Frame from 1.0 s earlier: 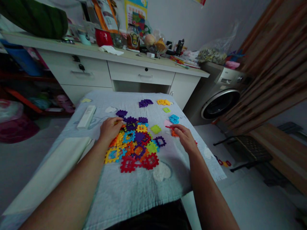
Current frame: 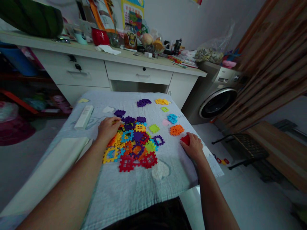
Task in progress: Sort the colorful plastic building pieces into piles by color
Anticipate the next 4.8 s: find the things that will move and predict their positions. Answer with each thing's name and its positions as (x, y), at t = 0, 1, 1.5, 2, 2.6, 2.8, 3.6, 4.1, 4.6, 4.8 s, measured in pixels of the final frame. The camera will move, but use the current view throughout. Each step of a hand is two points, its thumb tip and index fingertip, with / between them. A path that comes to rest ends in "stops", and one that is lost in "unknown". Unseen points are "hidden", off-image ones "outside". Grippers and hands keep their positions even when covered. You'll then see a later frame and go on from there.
small green square piece: (154, 128) (154, 125) (166, 109) stops
purple square frame piece: (158, 141) (158, 141) (158, 141) (158, 141) (158, 141) (158, 140) (150, 109) (146, 102) hidden hidden
right hand: (182, 141)/(187, 133) (155, 129)/(155, 127) (170, 107)/(167, 108) (171, 107)/(169, 108) (159, 146)/(153, 134) (159, 147)/(153, 137) (145, 115)/(147, 109) (144, 105)/(148, 100) (143, 112)/(143, 111) (143, 119)/(143, 117)

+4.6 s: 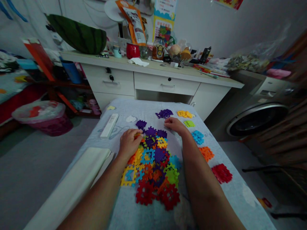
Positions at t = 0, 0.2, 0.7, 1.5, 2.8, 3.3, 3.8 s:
small purple square piece: (162, 134) (162, 134) (162, 134) (167, 116) hidden hidden hidden
purple gear piece: (151, 132) (151, 132) (151, 132) (151, 132) (161, 120) (169, 115) hidden
right hand: (165, 125)/(164, 124) (164, 134)/(164, 132) (164, 135)/(165, 131) (165, 120)/(167, 116) (164, 119)/(163, 122) (173, 117)/(175, 117) (171, 121)/(168, 119)

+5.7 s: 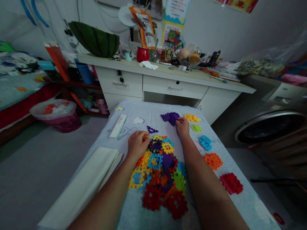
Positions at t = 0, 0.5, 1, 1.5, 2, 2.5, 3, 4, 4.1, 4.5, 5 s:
purple triangle piece: (152, 130) (152, 130) (151, 129) (156, 125) (169, 119) (168, 117) hidden hidden hidden hidden hidden
right hand: (176, 121)/(177, 119) (175, 121)/(175, 117) (157, 132)/(154, 130) (160, 129)/(159, 129) (169, 121)/(170, 120) (170, 121)/(171, 119) (169, 121)/(169, 119) (166, 130)/(164, 129) (164, 131)/(164, 132) (165, 165)/(165, 143) (166, 156)/(166, 145)

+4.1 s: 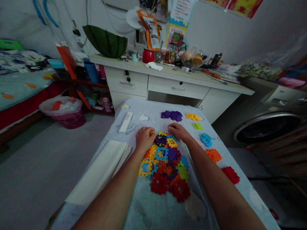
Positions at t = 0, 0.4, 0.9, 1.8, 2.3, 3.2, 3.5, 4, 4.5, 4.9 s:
yellow square piece: (172, 142) (172, 142) (172, 143) (191, 125) (192, 116) hidden hidden hidden hidden hidden
purple square frame piece: (161, 140) (161, 140) (161, 140) (161, 140) (161, 140) (161, 140) (162, 140) (170, 131) stops
right hand: (168, 128)/(168, 129) (170, 157)/(169, 138) (170, 149)/(170, 140) (189, 128)/(192, 126) (193, 116)/(195, 115) (172, 134)/(169, 129) (164, 145)/(162, 135) (175, 129)/(173, 134) (174, 133)/(175, 128) (174, 135)/(172, 127)

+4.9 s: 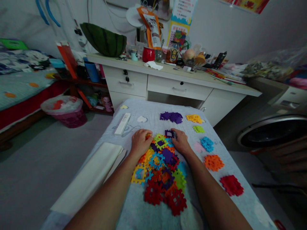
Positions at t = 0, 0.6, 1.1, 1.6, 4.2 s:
purple square frame piece: (169, 134) (172, 130) (175, 116) hidden hidden
right hand: (173, 139)/(171, 130) (173, 134)/(173, 128) (175, 119)/(174, 116) (177, 131)/(175, 129) (204, 139)/(202, 133)

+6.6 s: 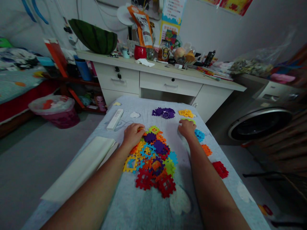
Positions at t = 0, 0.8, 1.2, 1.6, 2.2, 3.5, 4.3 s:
green openwork piece: (153, 130) (153, 130) (154, 131) (165, 125) (167, 128) (188, 122) hidden
small purple gear piece: hidden hidden hidden (147, 124) (147, 124) (147, 124) (159, 116)
right hand: (180, 126)/(178, 123) (159, 134)/(152, 126) (159, 135)/(153, 126) (170, 122)/(168, 128) (166, 132)/(167, 124) (156, 126)/(154, 122) (163, 118)/(160, 119)

